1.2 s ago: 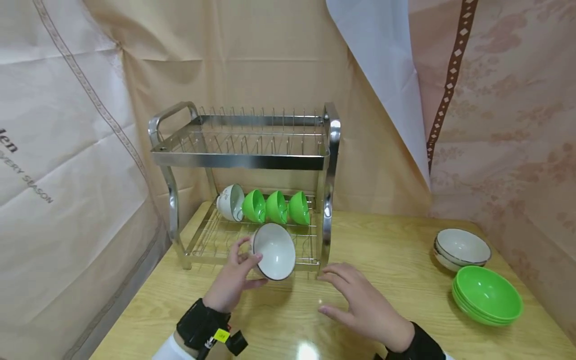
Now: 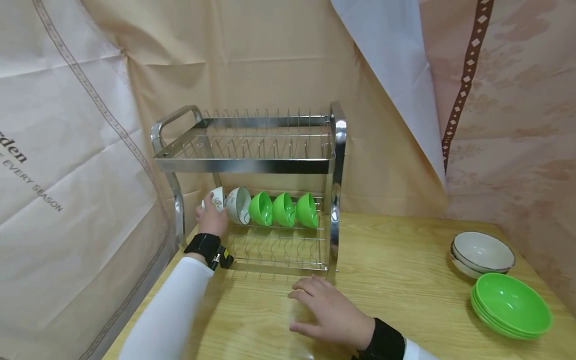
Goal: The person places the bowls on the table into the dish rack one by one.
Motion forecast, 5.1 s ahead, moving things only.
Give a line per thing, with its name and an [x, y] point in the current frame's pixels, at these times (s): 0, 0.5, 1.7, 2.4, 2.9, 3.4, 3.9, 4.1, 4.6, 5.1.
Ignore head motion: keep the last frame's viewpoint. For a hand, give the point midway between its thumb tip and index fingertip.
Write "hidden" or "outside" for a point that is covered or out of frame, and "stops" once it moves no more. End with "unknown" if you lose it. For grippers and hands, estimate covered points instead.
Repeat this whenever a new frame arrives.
green plastic bowl: [513, 303] [513, 303] [513, 303] [513, 303] [513, 303] [513, 303] [522, 302] [523, 302] [506, 287] [469, 261]
left hand: [219, 199] [225, 195] [221, 196] [315, 269] [346, 295] [343, 295] [341, 292] [341, 291] [339, 289] [330, 271]
right hand: [291, 311] [292, 310] [296, 314] [365, 300] [374, 292] [454, 269] [478, 298] [481, 297] [489, 291] [450, 278]

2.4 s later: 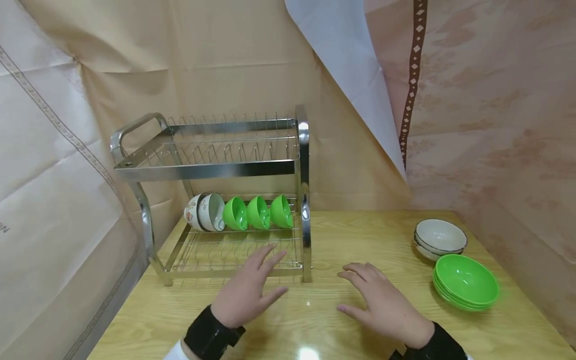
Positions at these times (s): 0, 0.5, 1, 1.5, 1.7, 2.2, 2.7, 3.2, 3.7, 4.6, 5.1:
green plastic bowl: [467, 279] [467, 279] [467, 279] [469, 276] [470, 276] [456, 263] [424, 244] [328, 277] [320, 282] [267, 243] [275, 239]
left hand: [288, 266] [319, 287] [316, 288] [315, 286] [314, 284] [313, 283] [304, 266] [304, 266] [304, 268] [272, 242] [281, 237]
right hand: [337, 290] [345, 282] [414, 253] [436, 277] [438, 276] [443, 270] [410, 261] [336, 304] [329, 311] [327, 284] [320, 291]

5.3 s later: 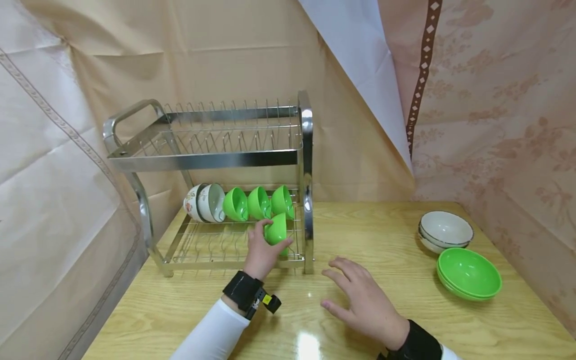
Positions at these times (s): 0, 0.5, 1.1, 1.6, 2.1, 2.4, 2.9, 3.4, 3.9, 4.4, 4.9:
green plastic bowl: [470, 273] [470, 273] [470, 273] [470, 273] [470, 273] [470, 273] [465, 270] [461, 272] [423, 261] [323, 297] [311, 306]
left hand: [283, 229] [282, 229] [280, 229] [300, 251] [299, 273] [294, 279] unknown
right hand: [322, 286] [321, 287] [322, 288] [341, 269] [360, 268] [419, 270] [463, 296] [460, 290] [426, 287] [341, 326] [330, 340]

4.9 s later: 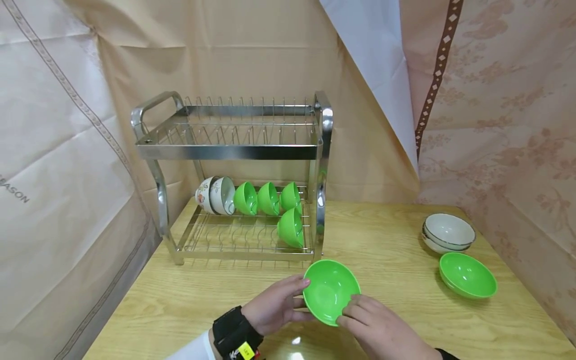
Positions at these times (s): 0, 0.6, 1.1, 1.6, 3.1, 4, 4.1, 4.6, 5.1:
green plastic bowl: [331, 291] [299, 280] [251, 238] [259, 228] [266, 228] stops
green plastic bowl: [468, 275] [468, 275] [468, 275] [468, 275] [468, 275] [468, 275] [468, 275] [469, 272] [446, 273]
left hand: [316, 279] [288, 268] [251, 235] [261, 224] [297, 258] [319, 293] [318, 293] [317, 295] [319, 283]
right hand: [343, 326] [331, 303] [329, 299] [328, 301] [334, 307] [397, 285] [411, 277] [454, 290] [440, 298]

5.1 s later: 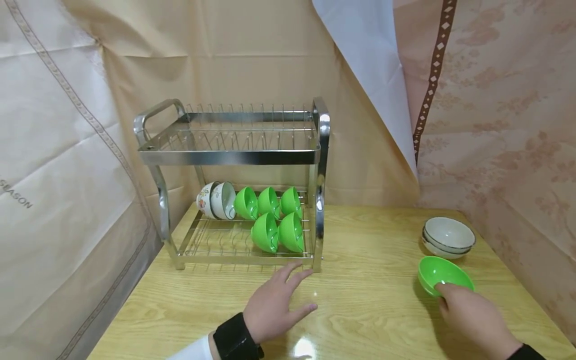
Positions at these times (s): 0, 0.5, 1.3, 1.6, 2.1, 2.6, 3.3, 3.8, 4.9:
green plastic bowl: [445, 277] [351, 294] [321, 292] [280, 269] [229, 233] [233, 229] [238, 230] stops
left hand: [317, 287] [322, 278] [302, 281] [264, 263] [229, 234] [237, 230] [236, 230] [234, 231] [320, 296]
right hand: [441, 302] [361, 332] [326, 322] [320, 312] [314, 314] [315, 316] [310, 311] [307, 314] [372, 305]

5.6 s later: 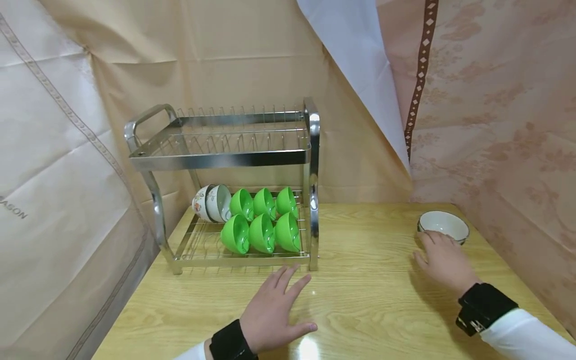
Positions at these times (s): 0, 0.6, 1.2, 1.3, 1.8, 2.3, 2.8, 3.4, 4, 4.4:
white ceramic bowl with dark rim: [444, 226] [442, 225] [443, 224] [443, 224] [445, 218] [394, 232] [328, 290] [319, 299] [290, 282] [244, 258]
left hand: [314, 299] [308, 297] [308, 295] [308, 295] [307, 290] [301, 264] [312, 268] [310, 282] [276, 270] [232, 252]
right hand: [417, 245] [433, 244] [433, 238] [433, 238] [437, 238] [387, 259] [336, 326] [327, 339] [305, 312] [297, 297]

